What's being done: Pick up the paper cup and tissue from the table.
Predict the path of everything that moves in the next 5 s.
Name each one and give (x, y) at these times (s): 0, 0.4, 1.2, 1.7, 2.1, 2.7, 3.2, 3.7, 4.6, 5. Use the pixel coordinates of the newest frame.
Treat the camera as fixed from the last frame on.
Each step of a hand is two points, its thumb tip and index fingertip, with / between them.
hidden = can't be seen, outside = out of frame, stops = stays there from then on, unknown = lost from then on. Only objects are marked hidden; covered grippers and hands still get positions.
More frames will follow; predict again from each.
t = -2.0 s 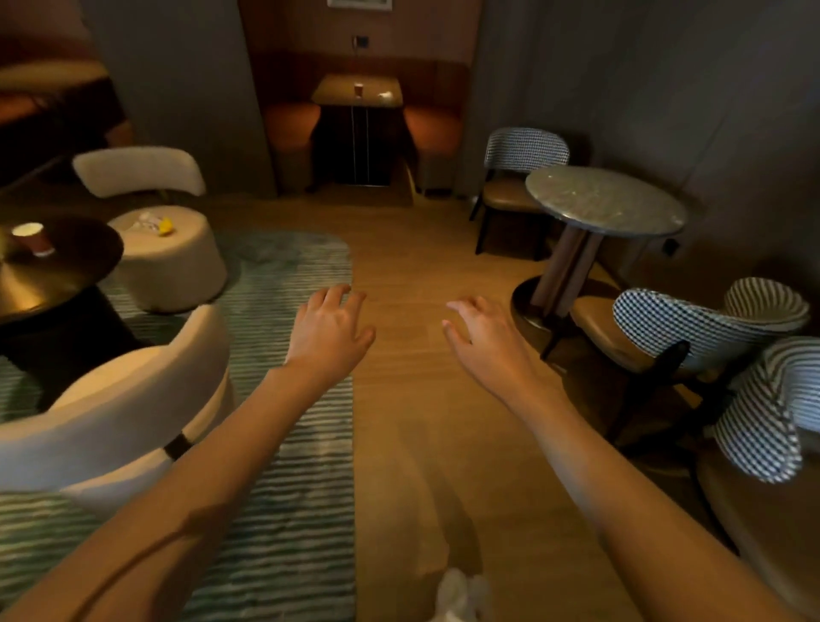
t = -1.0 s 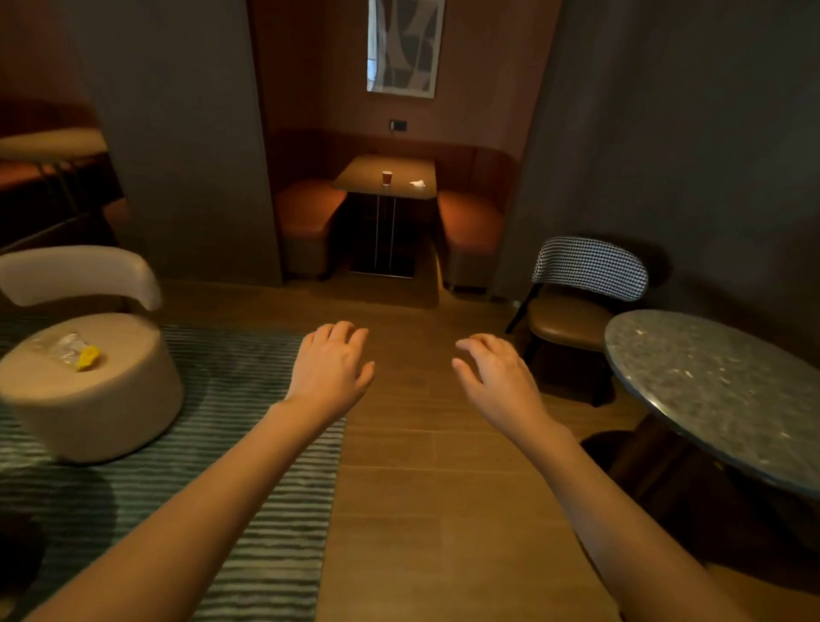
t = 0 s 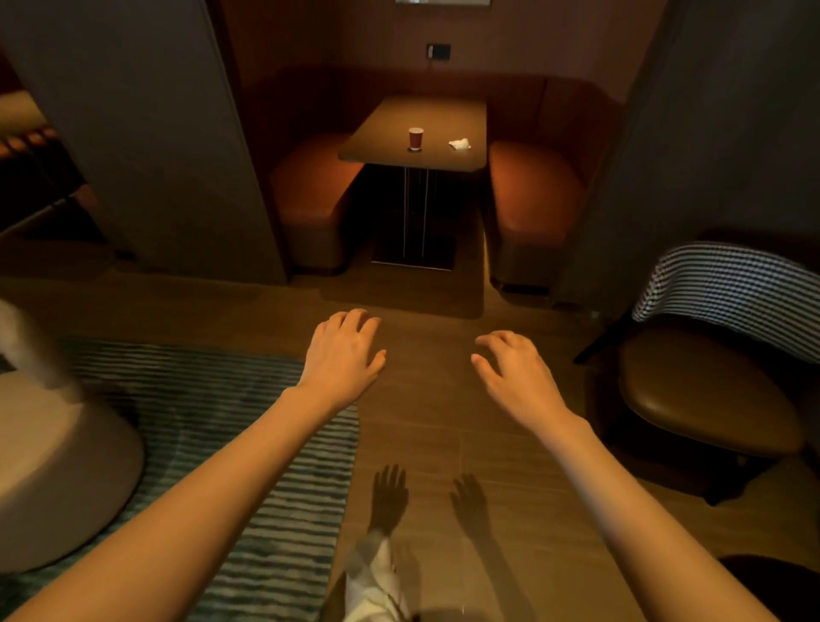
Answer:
red paper cup: (415, 139) (415, 139) (415, 139) (415, 139) (415, 139) (415, 139) (418, 134) (456, 133) (478, 144) (467, 138)
left hand: (386, 347)/(377, 313) (379, 223)/(374, 203) (392, 161)/(384, 158) (381, 134)/(377, 128) (392, 128)/(388, 123) (394, 132)/(394, 131) (391, 132)/(392, 131) (440, 133)/(443, 130) (461, 146)/(464, 146) (449, 136)/(452, 136)
right hand: (474, 353)/(477, 335) (441, 221)/(444, 215) (422, 157)/(422, 156) (407, 130)/(408, 129) (418, 131)/(420, 130) (411, 142)/(425, 141) (410, 136)/(422, 134) (447, 136)/(461, 131) (470, 145)/(482, 145) (457, 139)/(472, 138)

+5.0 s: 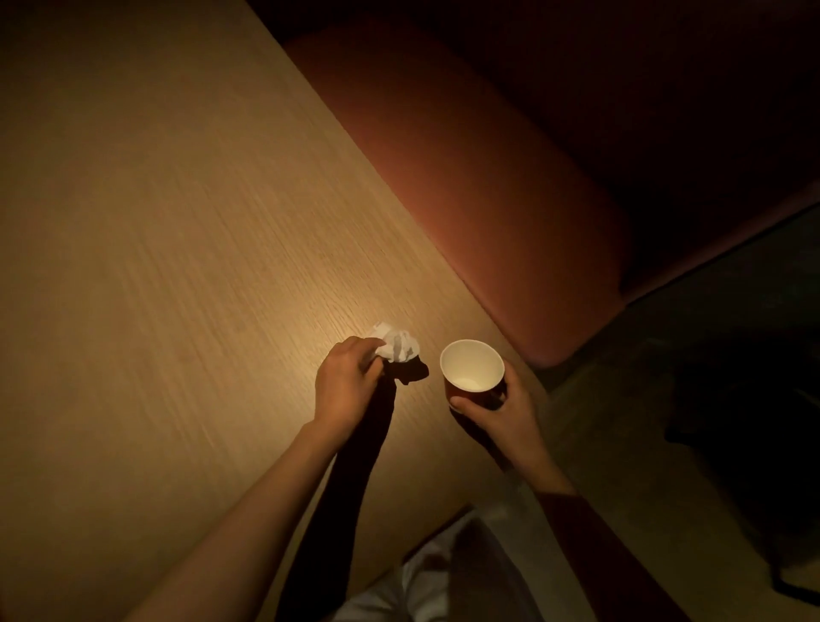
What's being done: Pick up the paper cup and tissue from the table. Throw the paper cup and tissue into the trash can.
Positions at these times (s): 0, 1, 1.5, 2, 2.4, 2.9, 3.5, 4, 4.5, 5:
red paper cup: (473, 372) outside outside hidden hidden hidden hidden hidden hidden hidden
crumpled white tissue: (396, 344) outside outside hidden hidden hidden hidden hidden hidden hidden
left hand: (377, 358)/(381, 342) outside outside unknown
right hand: (452, 401)/(483, 355) outside outside unknown

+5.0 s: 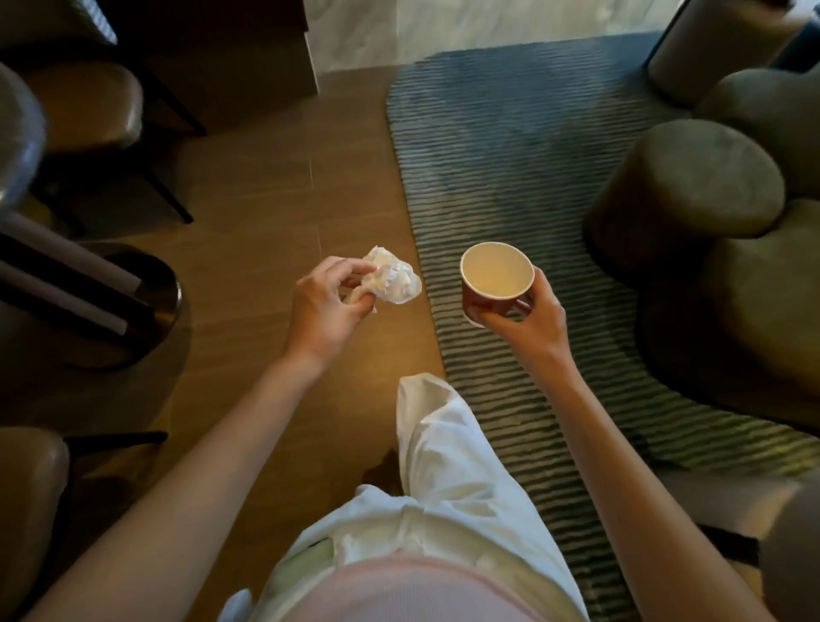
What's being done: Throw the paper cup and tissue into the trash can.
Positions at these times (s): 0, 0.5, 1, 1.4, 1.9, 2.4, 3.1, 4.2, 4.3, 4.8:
red paper cup: (496, 280) (481, 103) outside outside outside outside outside outside outside outside
crumpled white tissue: (389, 278) (412, 94) outside outside outside outside outside outside outside outside
left hand: (375, 294)/(376, 270) (403, 109)/(401, 87) outside outside outside outside outside outside outside outside
right hand: (470, 310)/(504, 261) (464, 120)/(486, 83) outside outside outside outside outside outside outside outside

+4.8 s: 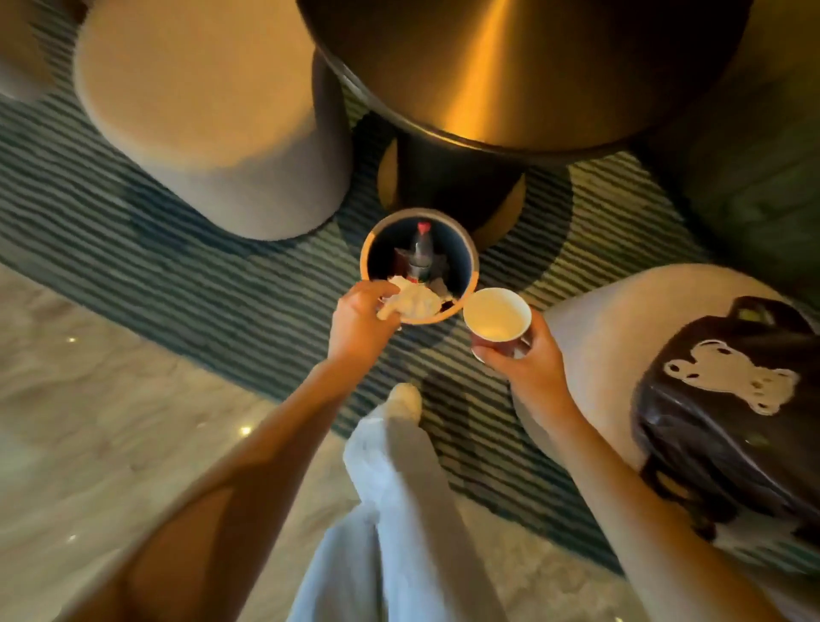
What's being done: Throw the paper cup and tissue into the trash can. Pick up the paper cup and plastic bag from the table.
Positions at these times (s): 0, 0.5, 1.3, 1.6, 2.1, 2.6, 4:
red paper cup: (497, 321) (422, 267) hidden hidden hidden hidden hidden
crumpled white tissue: (413, 300) (398, 244) hidden hidden hidden hidden hidden
left hand: (397, 313)/(398, 290) (390, 260)/(389, 231) outside outside outside outside outside
right hand: (474, 349)/(503, 303) (419, 281)/(459, 257) outside outside outside outside outside

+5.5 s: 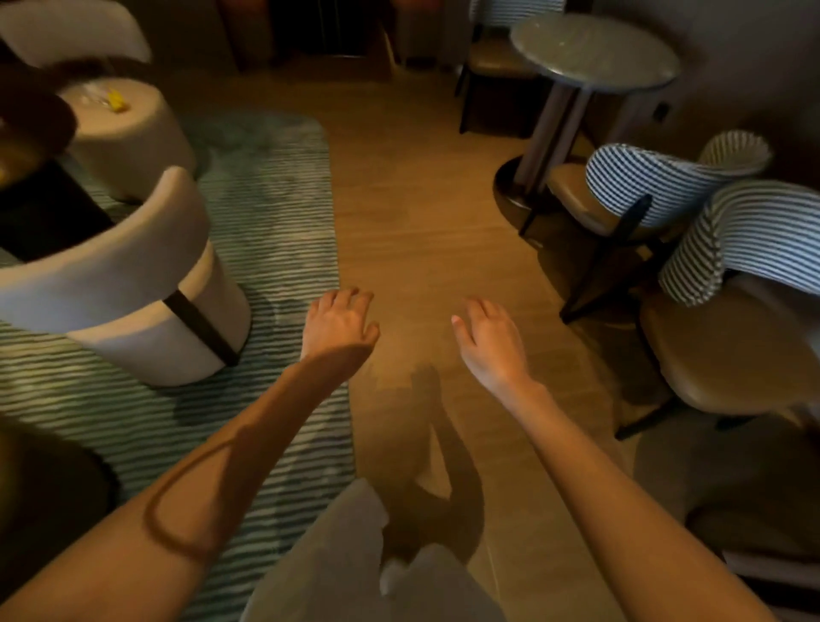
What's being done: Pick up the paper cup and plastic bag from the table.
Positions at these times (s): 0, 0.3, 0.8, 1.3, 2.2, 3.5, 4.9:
left hand: (376, 320)/(367, 290) (356, 193)/(347, 174) (330, 75)/(318, 64) (275, 14)/(259, 8) (112, 62)/(94, 64) outside outside
right hand: (458, 315)/(465, 301) (416, 192)/(421, 186) (373, 66)/(373, 62) outside (132, 34)/(124, 36) outside outside

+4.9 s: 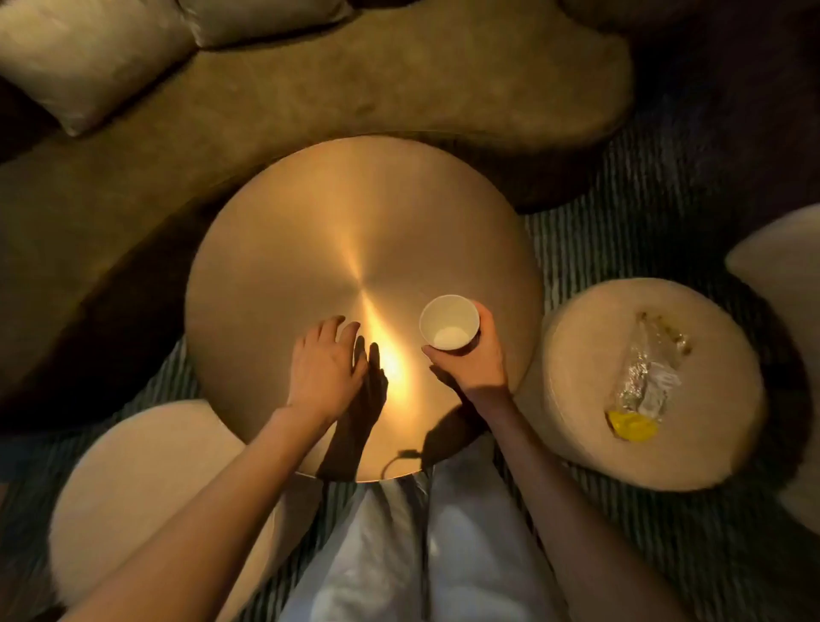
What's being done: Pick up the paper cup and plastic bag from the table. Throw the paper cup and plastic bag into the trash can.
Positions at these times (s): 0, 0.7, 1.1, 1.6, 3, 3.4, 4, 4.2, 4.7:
red paper cup: (450, 323) (800, 474) (741, 458) (734, 445) outside outside outside outside outside
clear plastic bag with yellow ends: (647, 378) (647, 378) (649, 368) (656, 359) outside outside outside outside outside
left hand: (364, 350)/(356, 320) (691, 422)/(688, 391) (671, 403)/(640, 352) (660, 385)/(642, 343) outside outside unknown
right hand: (420, 350)/(459, 304) (757, 475)/(804, 463) (717, 456)/(743, 449) (707, 443)/(740, 439) outside outside outside outside outside

